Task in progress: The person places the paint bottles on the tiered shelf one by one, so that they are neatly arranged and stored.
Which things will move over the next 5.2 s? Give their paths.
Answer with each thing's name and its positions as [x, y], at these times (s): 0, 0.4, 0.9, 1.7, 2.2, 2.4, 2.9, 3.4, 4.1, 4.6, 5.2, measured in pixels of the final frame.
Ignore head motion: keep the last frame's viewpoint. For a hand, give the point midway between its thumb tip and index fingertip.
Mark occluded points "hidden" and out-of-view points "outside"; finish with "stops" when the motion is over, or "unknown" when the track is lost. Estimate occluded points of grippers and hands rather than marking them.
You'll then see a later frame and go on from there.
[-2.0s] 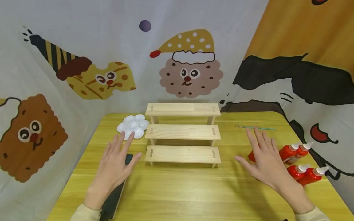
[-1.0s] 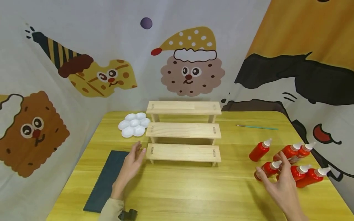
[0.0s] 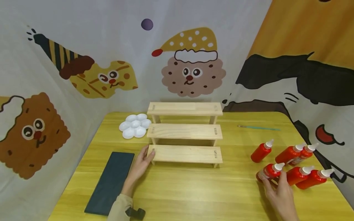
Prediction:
red paint bottle with white nozzle: [269, 172] [266, 166] [254, 151] [201, 113] [176, 102] [169, 99] [159, 96] stops
right hand: [269, 175] [266, 169] [254, 153] [198, 114] [174, 102] [168, 100] [160, 97] [164, 100] [211, 110] [244, 123] [299, 152]

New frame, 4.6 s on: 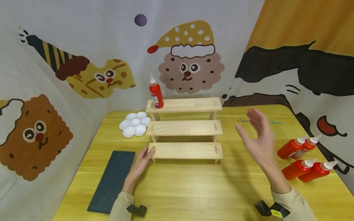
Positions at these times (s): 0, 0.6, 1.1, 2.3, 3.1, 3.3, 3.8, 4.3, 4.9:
red paint bottle with white nozzle: [296, 169] [296, 169] [296, 169] [291, 168] [262, 142] [249, 132] [214, 107] [193, 93] [184, 92]
right hand: [245, 117] [302, 144] [315, 161] [291, 170] [257, 141] [244, 133] [211, 110] [190, 97] [183, 95]

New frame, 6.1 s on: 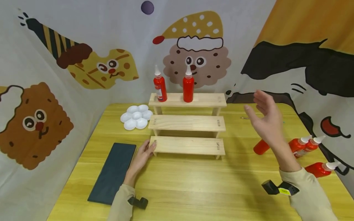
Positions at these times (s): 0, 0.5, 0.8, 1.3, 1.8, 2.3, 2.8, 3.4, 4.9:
red paint bottle with white nozzle: [318, 170] [318, 170] [318, 170] [318, 170] [315, 171] [315, 170] [320, 167] [316, 147] [223, 88]
right hand: [253, 98] [312, 116] [344, 131] [349, 157] [320, 164] [315, 170] [322, 164] [312, 143] [221, 89]

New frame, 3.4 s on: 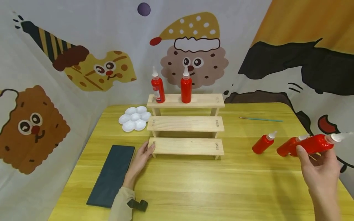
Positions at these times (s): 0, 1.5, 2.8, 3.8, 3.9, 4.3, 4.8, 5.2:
red paint bottle with white nozzle: [314, 145] [221, 88] [212, 88] stops
red paint bottle with white nozzle: [263, 144] [263, 144] [263, 144] [263, 144] [263, 143] [263, 143] [263, 140] [257, 131]
right hand: [309, 142] [219, 89] [242, 95] [272, 135] [271, 139] [264, 145] [263, 140] [254, 131]

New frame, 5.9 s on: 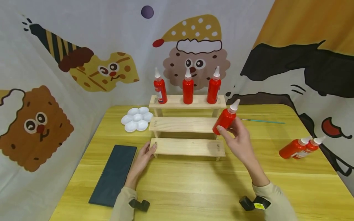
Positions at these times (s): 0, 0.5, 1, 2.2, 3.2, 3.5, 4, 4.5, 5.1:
red paint bottle with white nozzle: [225, 120] [191, 115] [170, 115] [159, 114] stops
right hand: [222, 121] [188, 118] [168, 116] [161, 117] [246, 118] [276, 118] [314, 131] [306, 141] [289, 145]

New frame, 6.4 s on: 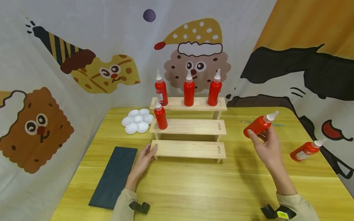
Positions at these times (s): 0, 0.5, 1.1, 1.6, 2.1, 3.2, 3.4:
red paint bottle with white nozzle: [258, 126] [227, 118] [198, 115] [187, 116] stops
right hand: [254, 126] [223, 119] [195, 116] [186, 118] [188, 118] [257, 114] [279, 116]

